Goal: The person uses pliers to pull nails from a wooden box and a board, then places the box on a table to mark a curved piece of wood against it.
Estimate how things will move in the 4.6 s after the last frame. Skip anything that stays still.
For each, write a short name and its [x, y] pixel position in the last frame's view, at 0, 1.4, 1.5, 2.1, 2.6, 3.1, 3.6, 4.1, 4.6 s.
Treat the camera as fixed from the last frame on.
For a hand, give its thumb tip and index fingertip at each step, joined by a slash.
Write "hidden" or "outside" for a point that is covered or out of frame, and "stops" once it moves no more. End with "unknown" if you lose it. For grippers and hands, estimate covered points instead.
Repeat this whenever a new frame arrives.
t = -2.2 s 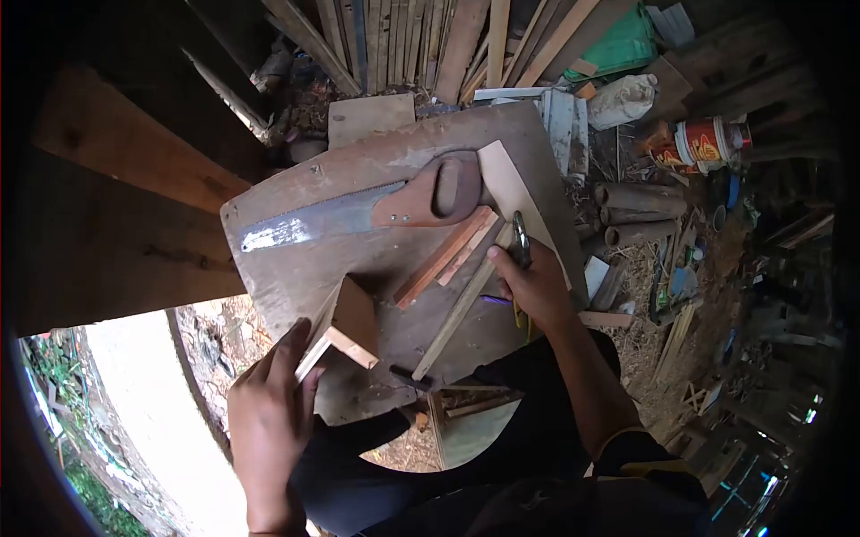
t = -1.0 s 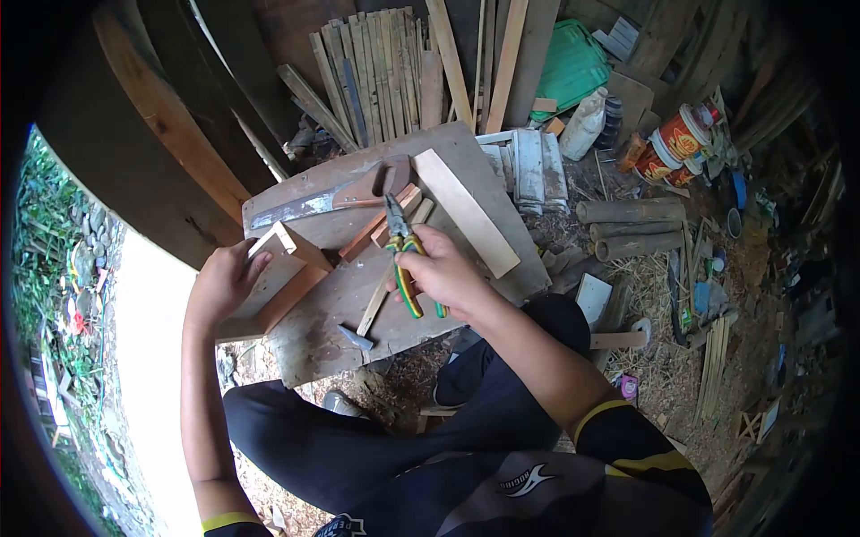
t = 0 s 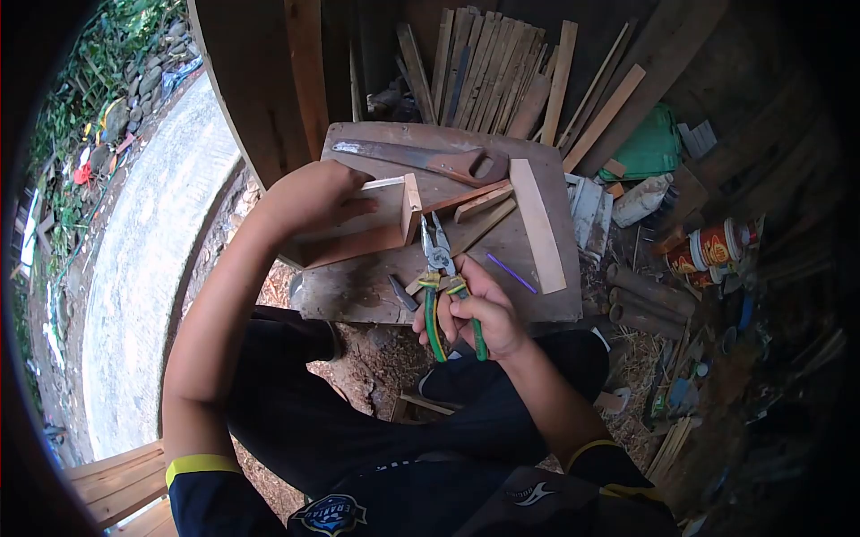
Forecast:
green and yellow pliers: [443, 282] [427, 258] [427, 258] [424, 250] [416, 248] [420, 250] [413, 245] [415, 252] [416, 242]
right hand: [454, 303]/[432, 274] [434, 271]/[418, 250] [435, 272]/[418, 254] [438, 260]/[418, 243] [419, 356]/[439, 244] [394, 297]/[427, 260] [375, 313]/[359, 299] [389, 352]/[395, 330] [375, 343]/[394, 321]

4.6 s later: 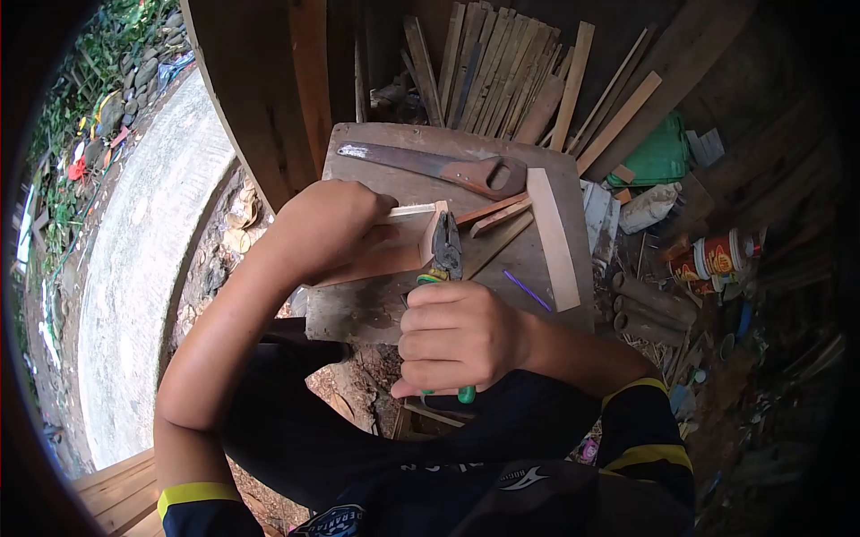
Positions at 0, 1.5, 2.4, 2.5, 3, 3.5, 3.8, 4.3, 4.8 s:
shallow wooden box: [391, 242] [386, 255] [362, 241] [343, 232] [472, 267] [577, 279] [561, 245] [542, 229] [533, 206]
green and yellow pliers: [443, 275] [530, 283] [515, 263] stops
long thin wooden strip: [612, 420] [612, 420] [612, 420] [612, 420] [612, 420] [612, 420] [612, 420] [566, 391] [641, 372]
left hand: [388, 235]/[365, 225] [391, 242]/[374, 223] [361, 221]/[359, 188] [339, 210]/[339, 174] [441, 202]/[444, 200] [549, 257]/[552, 245] [525, 242]/[532, 235] [504, 225]/[512, 221] [497, 190]/[499, 189]
right hand: [403, 390]/[425, 369] [564, 235]/[537, 243] [540, 251]/[537, 246] [556, 253]/[554, 249] [638, 307]/[639, 292] [714, 392]/[713, 376] [600, 399]/[601, 393] [536, 377]/[534, 379] [612, 376]/[616, 369]

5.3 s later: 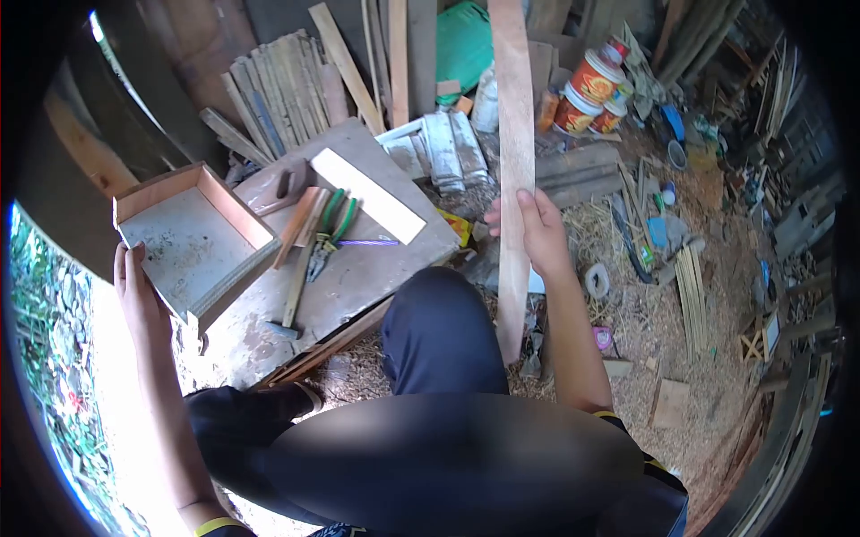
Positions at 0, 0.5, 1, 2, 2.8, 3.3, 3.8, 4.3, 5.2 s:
shallow wooden box: [193, 244] [180, 301] [213, 316] [198, 291] [185, 315] [182, 321] [186, 326] [182, 340] [182, 343]
long thin wooden strip: [516, 168] [337, 173] [185, 295] [165, 264] [150, 296] [149, 305] [143, 330] [150, 336] [148, 342]
left hand: [134, 245]/[141, 237] [126, 290]/[126, 289] [156, 302]/[149, 296] [174, 315]/[165, 304] [173, 329]/[152, 302] [170, 330]/[155, 307] [176, 327]/[158, 303] [170, 336]/[157, 310] [172, 343]/[161, 316]
right hand: [523, 189]/[503, 191] [481, 238]/[472, 223] [292, 281]/[253, 237] [240, 239]/[213, 219] [247, 223]/[220, 226] [243, 228]/[220, 227] [205, 276]/[182, 271] [207, 272]/[186, 268] [208, 280]/[182, 276]

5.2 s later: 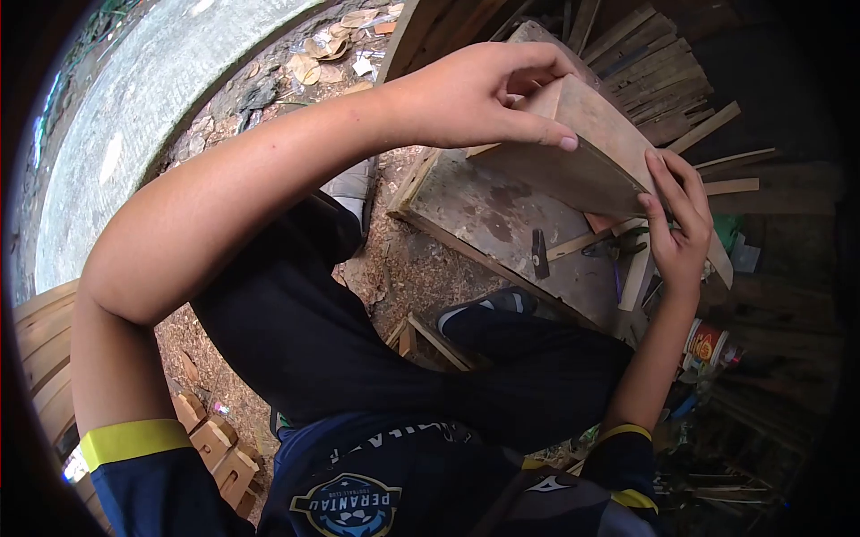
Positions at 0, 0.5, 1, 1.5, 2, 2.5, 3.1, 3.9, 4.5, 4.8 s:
shallow wooden box: [562, 164] [588, 176] [588, 178] [576, 176] [566, 167] [574, 173] [613, 197] [609, 206] [605, 195] [606, 194]
long thin wooden strip: [642, 161] [658, 178] [666, 190] [676, 202] [672, 204] [675, 202] [677, 203] [671, 200] stops
left hand: [566, 148]/[579, 99] [543, 134]/[572, 81] [534, 120]/[565, 75] [531, 111]/[547, 60] [525, 107]/[540, 49] [528, 112]/[548, 57] [546, 119]/[594, 84] [564, 149]/[578, 141] [546, 129]/[590, 89] [550, 132]/[582, 100]
right hand: [644, 195]/[650, 154] [647, 198]/[653, 158] [653, 204]/[659, 169] [676, 232]/[692, 205] [674, 232]/[688, 212] [678, 232]/[685, 216] [674, 226]/[682, 213] [672, 219]/[674, 198] stops

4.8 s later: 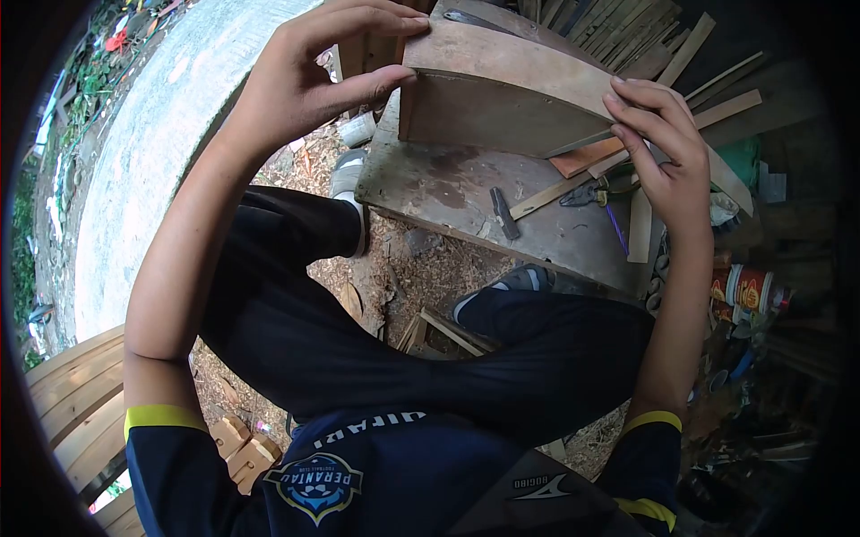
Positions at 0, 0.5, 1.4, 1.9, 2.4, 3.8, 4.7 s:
shallow wooden box: [494, 113] [507, 116] [597, 146] [583, 144] [565, 140] [503, 115] [507, 120]
long thin wooden strip: [589, 87] [615, 96] [658, 130] [650, 121] [653, 122] [605, 95] [624, 110]
left hand: [396, 77]/[417, 33] [392, 70]/[413, 25] [550, 115]/[600, 95] [582, 112]/[608, 97] [540, 99]/[572, 80] [390, 48]/[394, 49] [392, 62]/[397, 56]
right hand: [623, 127]/[609, 98] [637, 137]/[639, 109] [638, 149]/[646, 134] [635, 141]/[642, 123] [631, 139]/[643, 119] [623, 134]/[624, 111] [631, 135]/[637, 121]

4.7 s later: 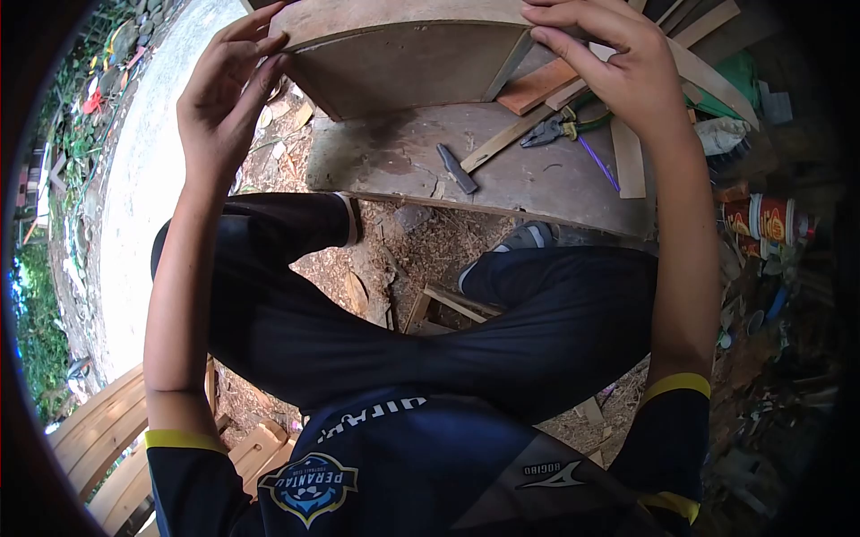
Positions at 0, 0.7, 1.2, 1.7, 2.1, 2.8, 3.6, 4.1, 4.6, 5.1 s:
shallow wooden box: [403, 70] [401, 70] [413, 69] [457, 63] [482, 63] [495, 56] [510, 64] [495, 68] [491, 70] [493, 74]
long thin wooden strip: [517, 11] [518, 14] [532, 14] [573, 18] [577, 22] [613, 28] [624, 38] [623, 51] [621, 51] [614, 49]
purple pen: [598, 162] [598, 162] [598, 162] [598, 162] [598, 162] [585, 139] [531, 92] hidden hidden hidden
left hand: [270, 60]/[270, 53] [261, 65]/[260, 64] [300, 52]/[307, 24] [378, 51]/[454, 1] [440, 55]/[513, 21] [496, 54]/[552, 9] [535, 42]/[532, 17] stops
right hand: [542, 37]/[543, 19] [542, 39]/[544, 28] [548, 48]/[558, 37] [560, 51]/[560, 34] [590, 53]/[563, 6] [618, 144]/[621, 137] [562, 113]/[564, 102] [534, 58]/[531, 52] [534, 48]/[527, 42] [537, 49]/[532, 35]

